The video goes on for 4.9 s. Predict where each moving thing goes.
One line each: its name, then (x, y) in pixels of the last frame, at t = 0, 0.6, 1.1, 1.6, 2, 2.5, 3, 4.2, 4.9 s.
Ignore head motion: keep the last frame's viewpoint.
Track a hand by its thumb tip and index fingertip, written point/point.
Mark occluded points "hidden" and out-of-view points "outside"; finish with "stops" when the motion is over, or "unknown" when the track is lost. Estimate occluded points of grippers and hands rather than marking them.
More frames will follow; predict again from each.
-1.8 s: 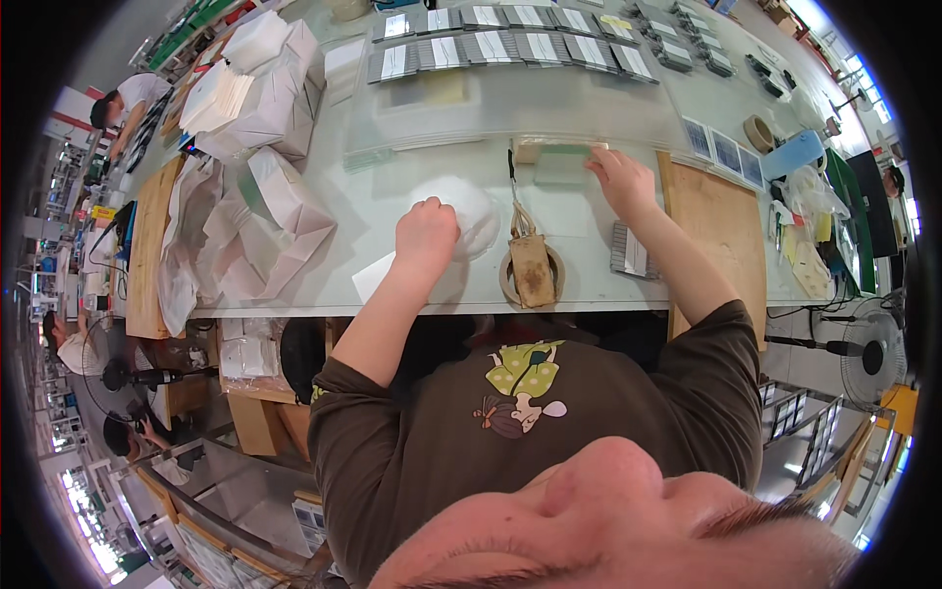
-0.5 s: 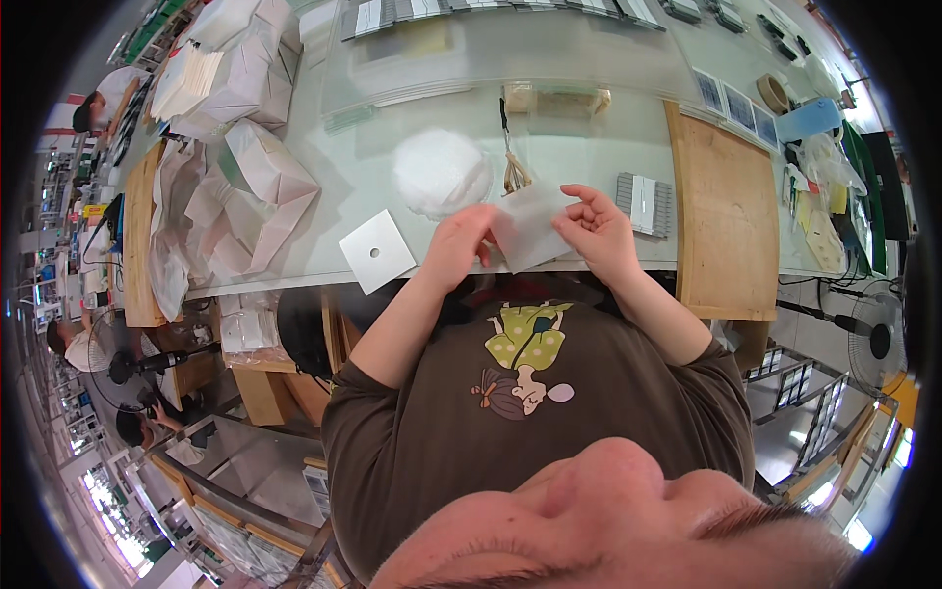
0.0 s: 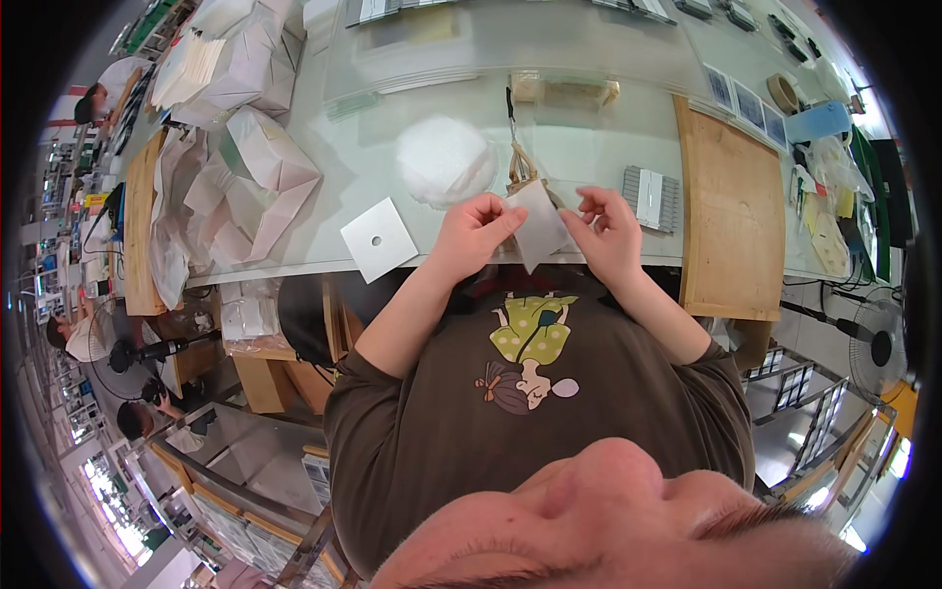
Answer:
translucent film sheet: (536, 225) (539, 251) (538, 253) (563, 222) (567, 217) (537, 223) (535, 223) (521, 221) (521, 221)
striped solar cell sheet: (649, 199) (649, 199) (649, 199) (649, 199) (649, 199) (649, 199) (649, 199) (638, 209) (547, 224)
translucent film sheet: hidden hidden hidden (508, 222) (435, 149) hidden hidden hidden hidden
left hand: (517, 215)/(511, 227) (525, 246)/(529, 241) (526, 246)/(531, 244) (478, 216)/(480, 215) (449, 177)/(434, 161) (516, 220)/(493, 189) (518, 216)/(490, 184) (508, 269)/(509, 252) (507, 266)/(506, 257)
right hand: (564, 220)/(574, 195) (547, 252)/(549, 239) (545, 251)/(545, 236) (590, 198)/(586, 192) (583, 193)/(576, 181) (558, 218)/(568, 186) (558, 221)/(570, 189) (638, 208)/(651, 181) (566, 207)/(562, 194)

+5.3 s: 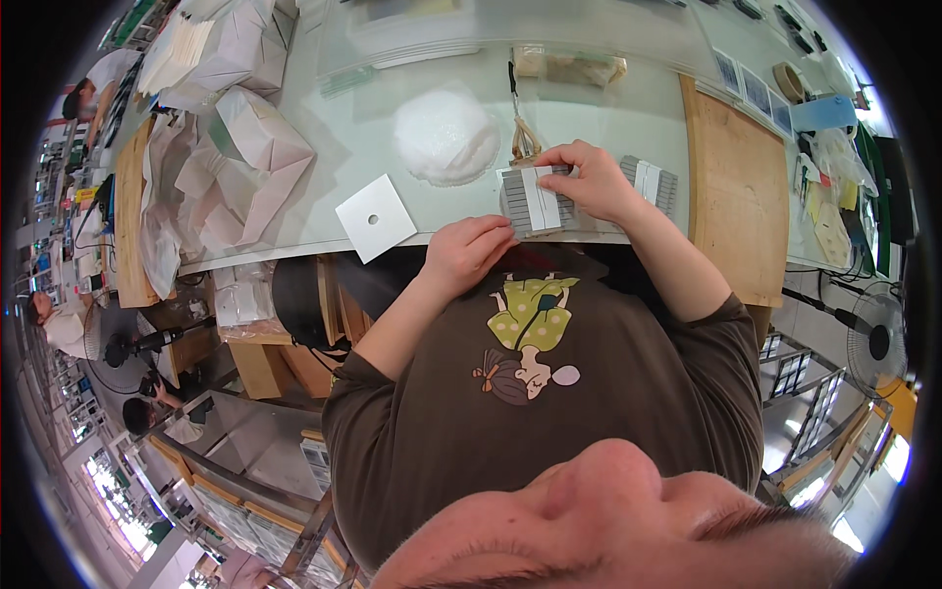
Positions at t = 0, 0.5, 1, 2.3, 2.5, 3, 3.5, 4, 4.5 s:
white square backing sheet with hole: (375, 219) (375, 219) (375, 219) (375, 219) (374, 217) (344, 199) (536, 184) (536, 196) (536, 198)
left hand: (510, 244)/(509, 233) (510, 244)/(514, 232) (509, 244)/(516, 235) (479, 250)/(479, 238) (399, 247)/(381, 226) (331, 224)/(329, 217) (511, 204)/(498, 181) (518, 212)/(497, 223) (519, 218)/(497, 224)
right hand: (545, 182)/(540, 165) (546, 185)/(540, 167) (551, 177)/(546, 160) (579, 168)/(573, 159) (595, 171)/(591, 163) (592, 175)/(588, 167) (564, 203)/(556, 188) (563, 213)/(568, 177) (566, 217)/(573, 177)

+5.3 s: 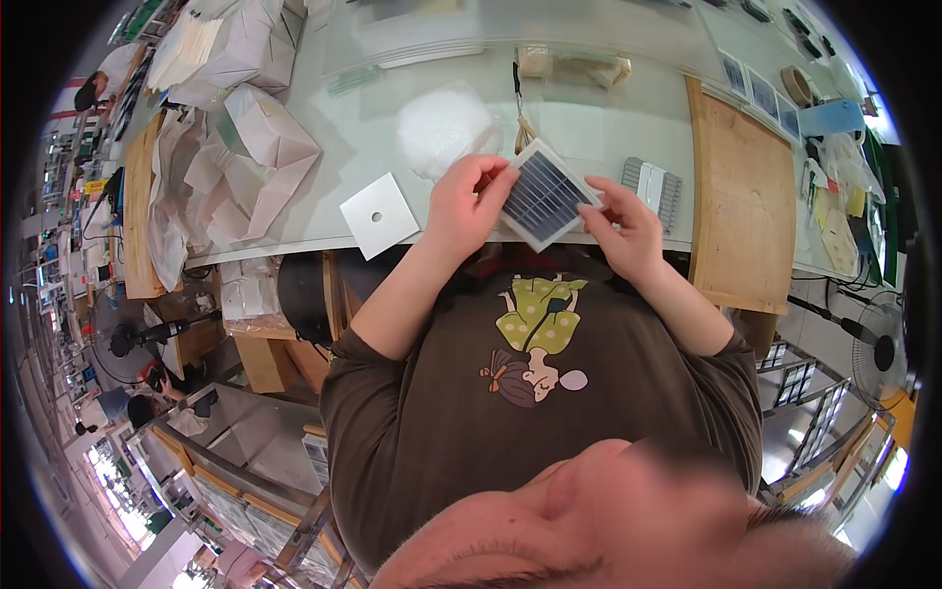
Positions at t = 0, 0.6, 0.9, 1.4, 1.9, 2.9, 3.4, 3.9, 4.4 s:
clear square glass plate: (545, 196) (534, 199) (533, 200) (532, 199) (533, 198) (549, 191) (793, 144) (797, 121) (797, 122)
striped solar cell sheet: (545, 196) (534, 199) (533, 199) (532, 199) (532, 198) (543, 192) (787, 141) (793, 120) (793, 121)
white square backing sheet with hole: (545, 196) (534, 199) (533, 200) (532, 199) (533, 198) (549, 191) (792, 143) (797, 121) (797, 122)
left hand: (514, 181)/(505, 170) (499, 223)/(503, 229) (511, 238)/(516, 244) (509, 234)/(512, 245) (503, 238)/(504, 218) (500, 224)/(506, 213) (490, 213)/(495, 205) (494, 221)/(498, 214) (484, 235)/(485, 229)
right hand: (584, 210)/(587, 180) (588, 207)/(586, 187) (584, 209)/(582, 189) (581, 211)/(579, 192) (586, 205)/(581, 191) (568, 206)/(575, 192) (801, 161)/(798, 157) (797, 123)/(801, 123) (588, 98)/(601, 63)

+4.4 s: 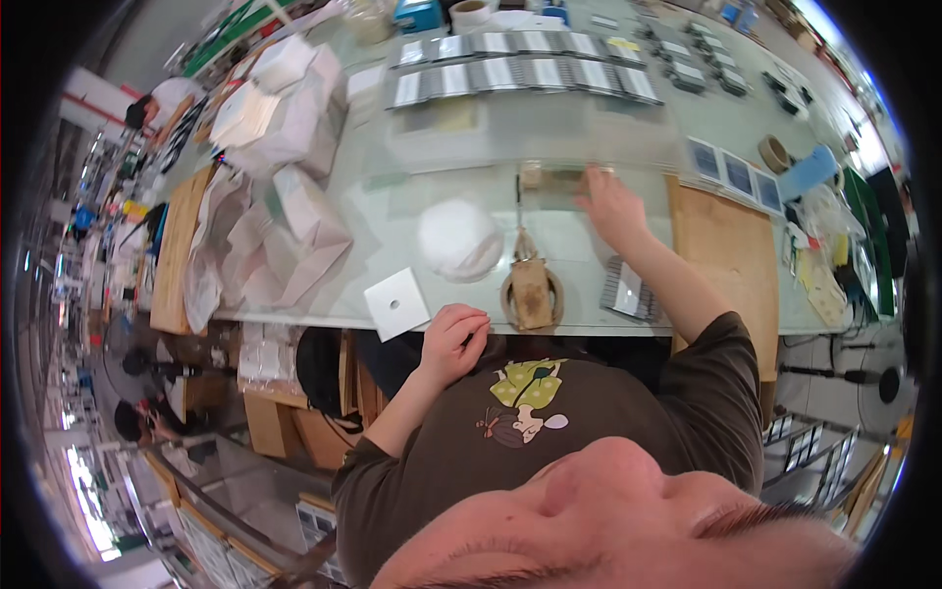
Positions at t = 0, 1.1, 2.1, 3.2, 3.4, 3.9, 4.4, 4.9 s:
clear square glass plate: (565, 184) (538, 293) stops
translucent film sheet: hidden (460, 227) (536, 289) (537, 291) (537, 292) (535, 293) (533, 294) (526, 293)
left hand: (484, 325)/(485, 320) (436, 237)/(438, 236) (519, 289)/(506, 298) (521, 292)/(503, 300) (522, 292)/(503, 300) (522, 293)/(504, 300) (519, 294)/(498, 298) (507, 335)/(503, 317)
right hand: (578, 204)/(589, 170) (574, 297)/(572, 287) (559, 286)/(567, 259) (558, 288)/(568, 260) (558, 290)/(569, 262) (559, 290)/(570, 262) (566, 290)/(579, 261) (583, 302)/(593, 274)

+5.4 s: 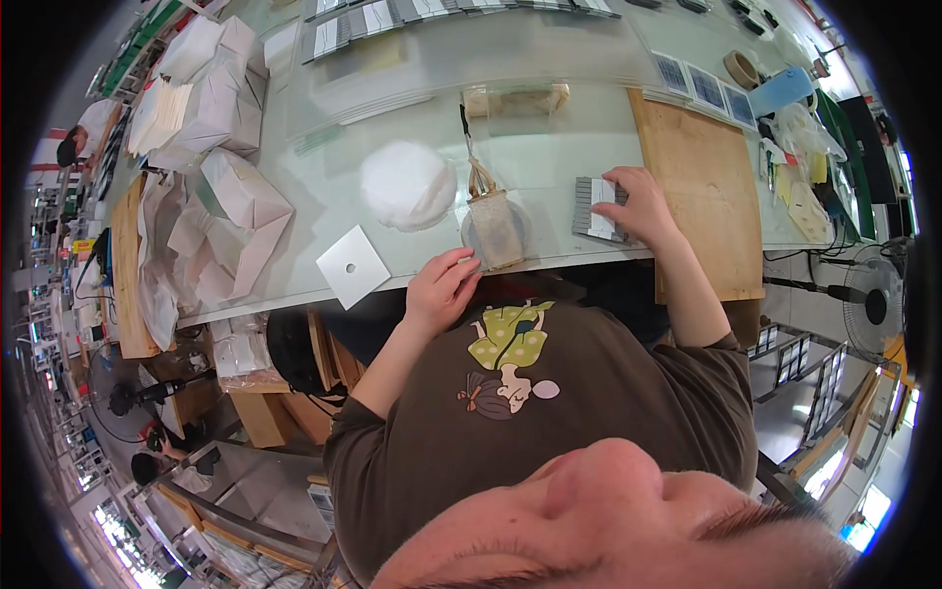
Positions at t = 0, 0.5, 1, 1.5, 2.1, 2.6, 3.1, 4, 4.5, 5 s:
striped solar cell sheet: (602, 208) (524, 228) (499, 230) (499, 230) (500, 230) (500, 228) (499, 229) hidden hidden hidden
white square backing sheet with hole: (352, 268) (352, 268) (352, 268) (352, 268) (352, 268) (352, 268) (350, 265) (462, 216) (494, 227) (495, 230)
left hand: (475, 276)/(474, 263) (475, 276)/(474, 264) (474, 275)/(475, 264) (474, 275)/(478, 263) (473, 275)/(477, 264) (474, 275)/(477, 264) (383, 284)/(366, 271) (465, 259)/(458, 238) (478, 236)/(461, 252) (482, 240)/(460, 254)
right hand: (601, 207)/(609, 178) (544, 202)/(539, 188) (502, 211)/(497, 201) (510, 200)/(505, 187) (532, 197)/(523, 190) (532, 199)/(524, 191) (545, 189)/(538, 181) (510, 218)/(506, 221) (526, 236)/(528, 214) (526, 240)/(531, 210)

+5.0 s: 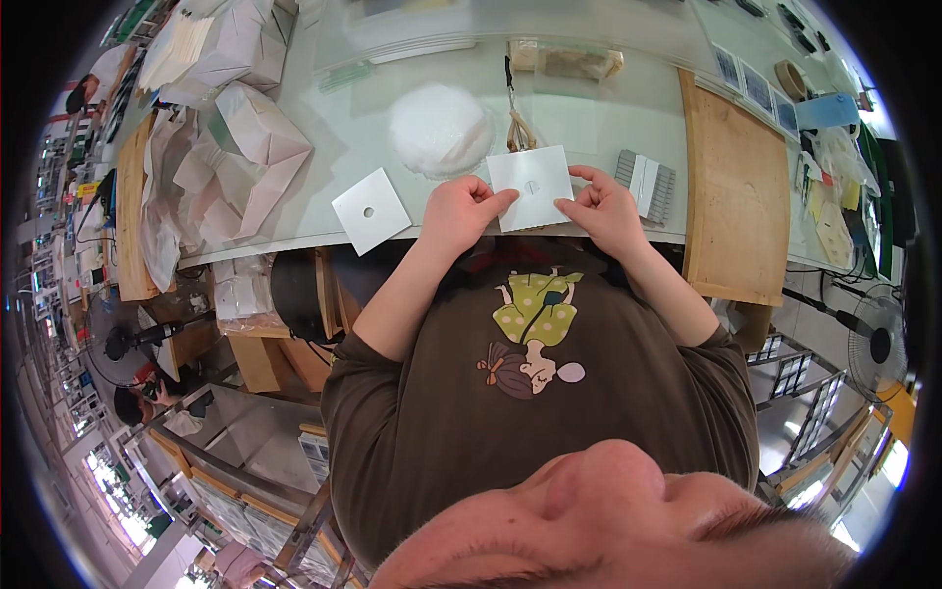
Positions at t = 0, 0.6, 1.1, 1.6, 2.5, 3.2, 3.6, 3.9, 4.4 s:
left hand: (514, 198)/(488, 210) (486, 205)/(505, 190) (500, 167)/(483, 155) (501, 229)/(510, 240) (501, 232)/(508, 241) (492, 232)/(490, 216) (505, 238)/(503, 234) (504, 234)/(504, 235) (506, 232)/(503, 208)
right hand: (560, 204)/(567, 174) (584, 217)/(567, 203) (571, 206)/(578, 177) (577, 200)/(576, 179) (575, 200)/(575, 181) (566, 200)/(571, 180) stops

